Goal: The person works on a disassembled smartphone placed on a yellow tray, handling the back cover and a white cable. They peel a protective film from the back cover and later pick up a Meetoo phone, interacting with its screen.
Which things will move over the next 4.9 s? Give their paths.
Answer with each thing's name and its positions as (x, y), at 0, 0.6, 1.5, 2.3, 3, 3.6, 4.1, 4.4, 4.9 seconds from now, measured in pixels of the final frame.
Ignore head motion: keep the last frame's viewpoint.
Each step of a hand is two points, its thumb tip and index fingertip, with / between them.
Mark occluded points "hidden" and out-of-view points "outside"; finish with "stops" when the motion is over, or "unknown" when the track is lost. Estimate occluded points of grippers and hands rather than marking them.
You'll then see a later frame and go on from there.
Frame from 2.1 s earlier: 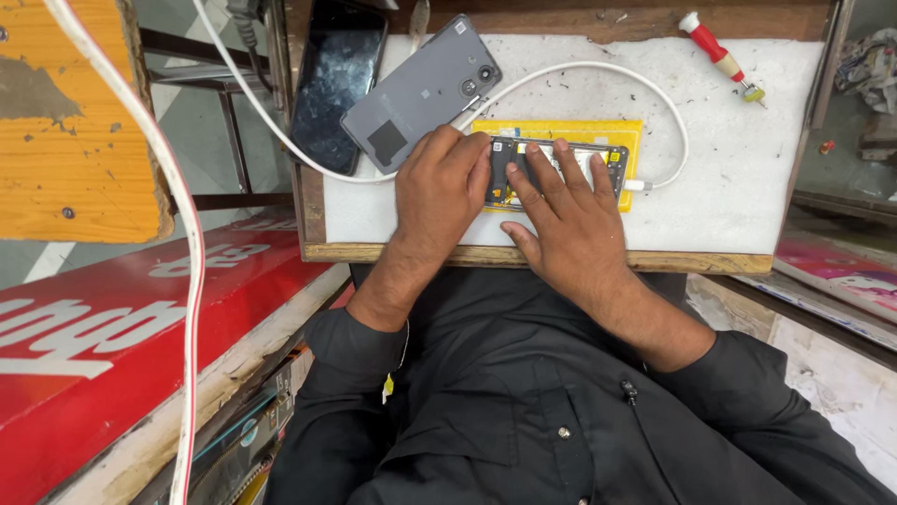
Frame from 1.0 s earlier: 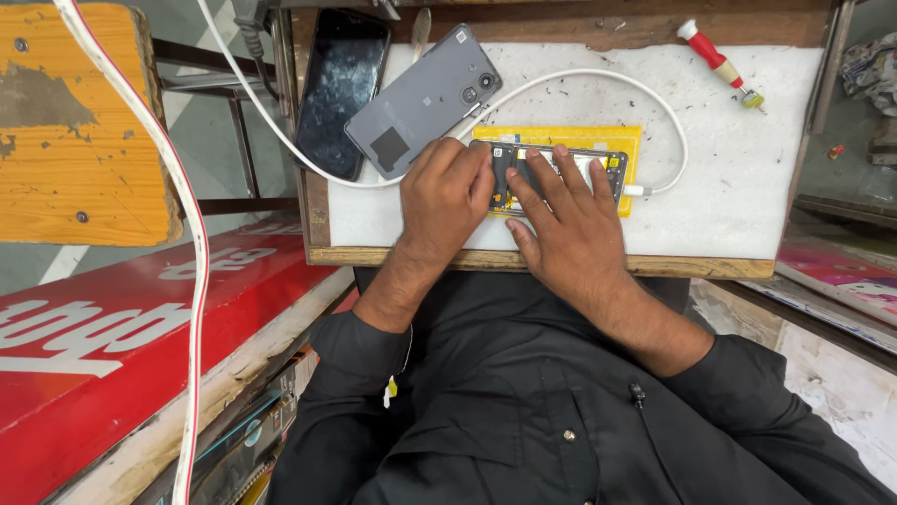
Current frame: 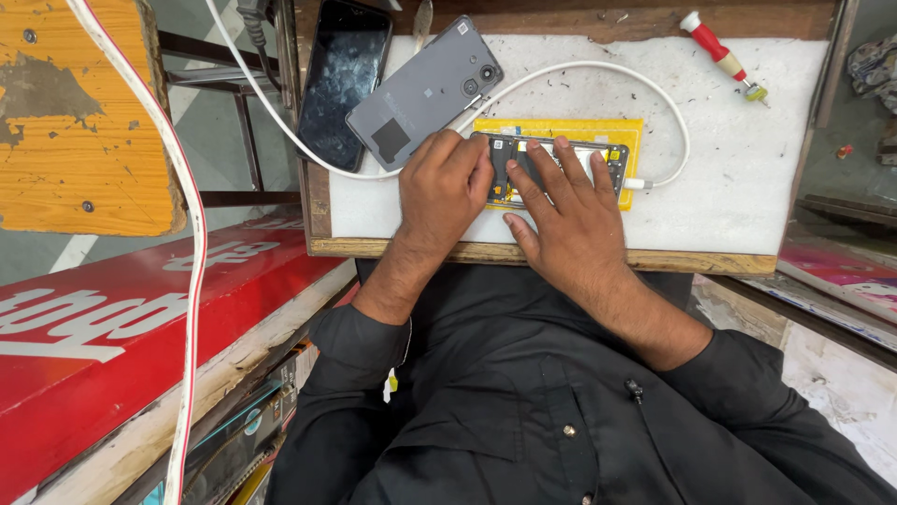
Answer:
left hand: (484, 150)/(483, 139) (479, 148)/(478, 138) (430, 221)/(438, 203) (550, 227)/(558, 209) stops
right hand: (510, 218)/(511, 166) (509, 219)/(510, 164) (524, 169)/(506, 138) (513, 134)/(473, 132) (502, 132)/(488, 135) (489, 133)/(479, 129) (500, 132)/(497, 103) (486, 127)/(502, 120) (485, 130)/(488, 115)

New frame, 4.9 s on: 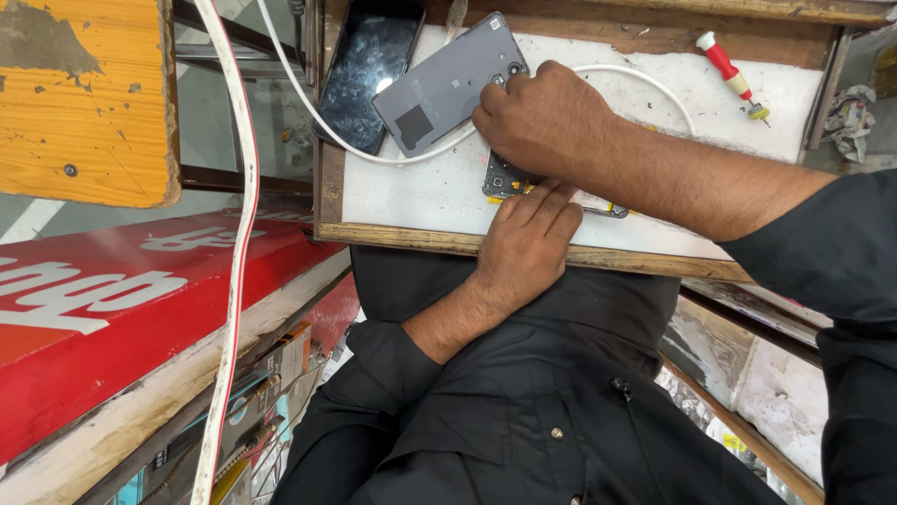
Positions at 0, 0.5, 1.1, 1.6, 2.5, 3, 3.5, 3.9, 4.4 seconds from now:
opened smartphone with exposed battery: (556, 184) (558, 170) (564, 165) stops
left hand: (563, 222)/(572, 207) (562, 231)/(577, 214) (489, 136)/(488, 122) (497, 135)/(497, 123) (495, 140)/(496, 126) (471, 126)/(479, 97) (486, 121)/(480, 121) (346, 159)/(332, 122) (521, 145)/(519, 133)
right hand: (503, 128)/(507, 113) (607, 129)/(597, 82) (538, 213)/(539, 164) (543, 210)/(539, 162) (542, 211)/(539, 163) (543, 213)/(541, 165) (542, 216)/(536, 169) (533, 227)/(538, 170) (523, 225)/(533, 166)

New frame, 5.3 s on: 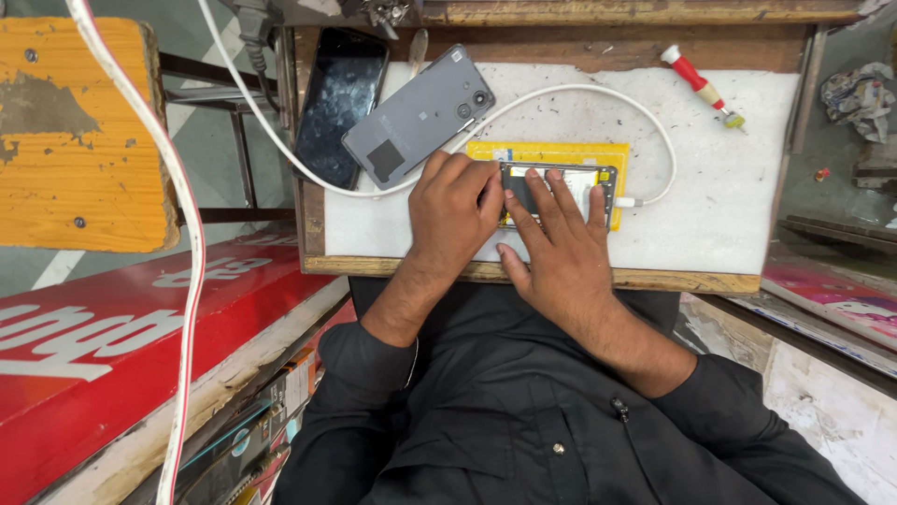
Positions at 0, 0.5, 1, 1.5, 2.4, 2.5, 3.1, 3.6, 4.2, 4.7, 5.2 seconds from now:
grey phone back cover: (418, 116) (418, 116) (418, 116) (425, 109) (595, 2) (595, 2) (595, 2) (595, 2) hidden hidden hidden
white toothbrush: (416, 55) (416, 55) (416, 55) (416, 55) hidden hidden (451, 158) (414, 178) (408, 202) (435, 258) (484, 287)
left hand: (493, 175)/(492, 167) (429, 175)/(429, 167) (374, 208)/(377, 195) (402, 164)/(370, 108) outside (438, 86)/(419, 76) (439, 194)/(444, 155) (405, 223)/(411, 180) (395, 250)/(399, 213) (417, 295)/(423, 264) (457, 318)/(470, 286)
right hand: (504, 249)/(509, 195) (503, 250)/(507, 191) (690, 220)/(680, 220) (823, 212)/(825, 197) (686, 213)/(680, 197) (684, 226)/(678, 206) (521, 240)/(521, 190) (526, 238)/(523, 196) (524, 239)/(523, 199) (523, 239)/(521, 199) (612, 236)/(632, 186)

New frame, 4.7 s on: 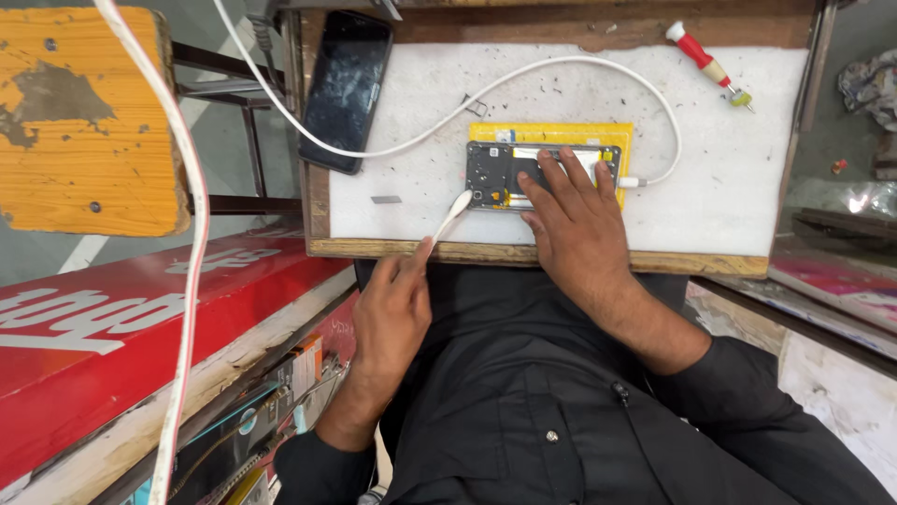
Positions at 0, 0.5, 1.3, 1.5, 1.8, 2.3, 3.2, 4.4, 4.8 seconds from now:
white toothbrush: (437, 234) (487, 263) (600, 178) (600, 197) (593, 208) (534, 232) (434, 49) (423, 69) (423, 69)
left hand: (420, 273)/(426, 241) (459, 294)/(472, 261) (570, 244)/(574, 198) (561, 258)/(570, 213) (551, 269)/(566, 225) (493, 272)/(515, 234) (443, 118)/(440, 68) (518, 212)/(527, 118) (521, 213)/(526, 115)
right hand: (526, 217)/(523, 175) (616, 211)/(636, 158) (600, 225)/(634, 159) (604, 222)/(647, 145) (600, 225)/(637, 149) (590, 220)/(608, 148) (579, 218)/(579, 207) (587, 213)/(589, 208) (596, 214)/(602, 210)

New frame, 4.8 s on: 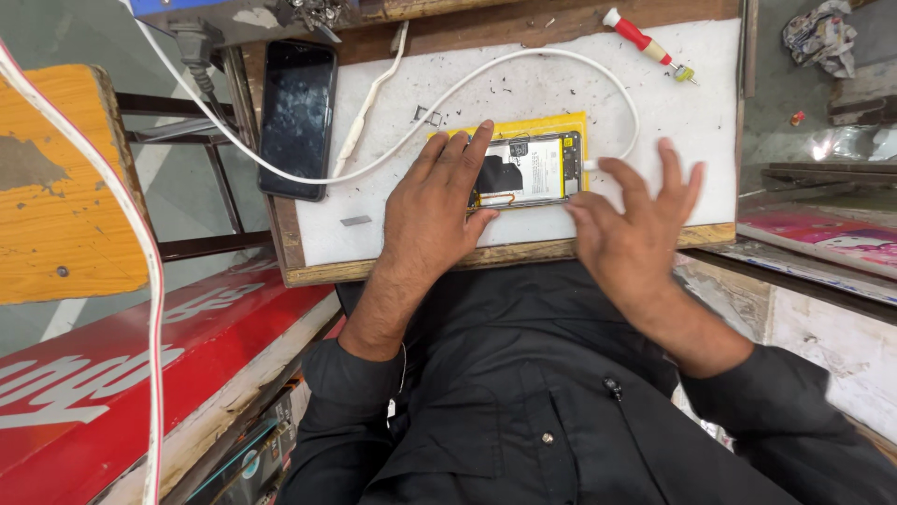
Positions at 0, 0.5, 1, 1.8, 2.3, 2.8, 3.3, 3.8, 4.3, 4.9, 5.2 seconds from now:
left hand: (496, 221)/(484, 125) (496, 217)/(487, 123) (500, 217)/(488, 119) (513, 215)/(498, 123) (509, 219)/(494, 127) (535, 211)/(513, 141) (413, 163)/(401, 144) (448, 148)/(436, 147) (443, 148)/(423, 142) (477, 149)/(449, 145) (465, 148)/(438, 141)
right hand: (570, 211)/(575, 206) (567, 210)/(572, 206) (550, 217)/(551, 213) (534, 221)/(527, 215) (550, 236)/(545, 207) (546, 218)/(564, 130) (530, 217)/(518, 163) (527, 217)/(515, 165) (526, 218)/(513, 169) stops

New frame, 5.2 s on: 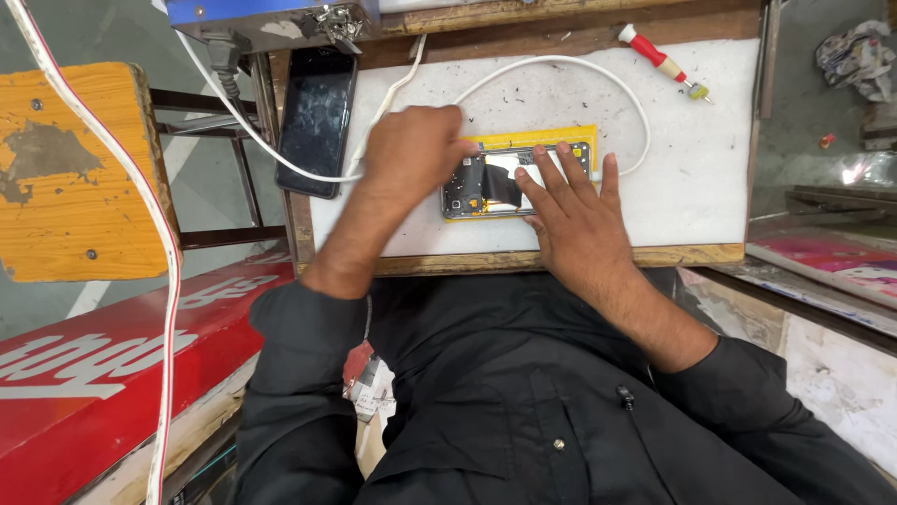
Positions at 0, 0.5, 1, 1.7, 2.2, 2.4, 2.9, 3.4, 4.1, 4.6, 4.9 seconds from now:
white toothbrush: (383, 108) (383, 108) (383, 108) (383, 108) (383, 108) (383, 108) (383, 108) (411, 176) (453, 168) (400, 179) (372, 178)
left hand: (477, 148)/(451, 140) (509, 145)/(481, 139) (490, 147)/(466, 135) (498, 150)/(471, 141) (454, 120)/(443, 103) (332, 177)/(337, 164) (361, 158)/(338, 126) (397, 218)/(388, 170) (435, 219)/(449, 173) (401, 240)/(409, 197) (384, 236)/(385, 186)
right hand: (532, 224)/(521, 174) (532, 222)/(521, 173) (534, 221)/(523, 173) (533, 223)/(521, 176) (536, 224)/(524, 178) (530, 224)/(523, 178) (572, 212)/(572, 219) (498, 230)/(495, 172) (509, 222)/(501, 183) (507, 224)/(496, 189) (508, 223)/(496, 189)

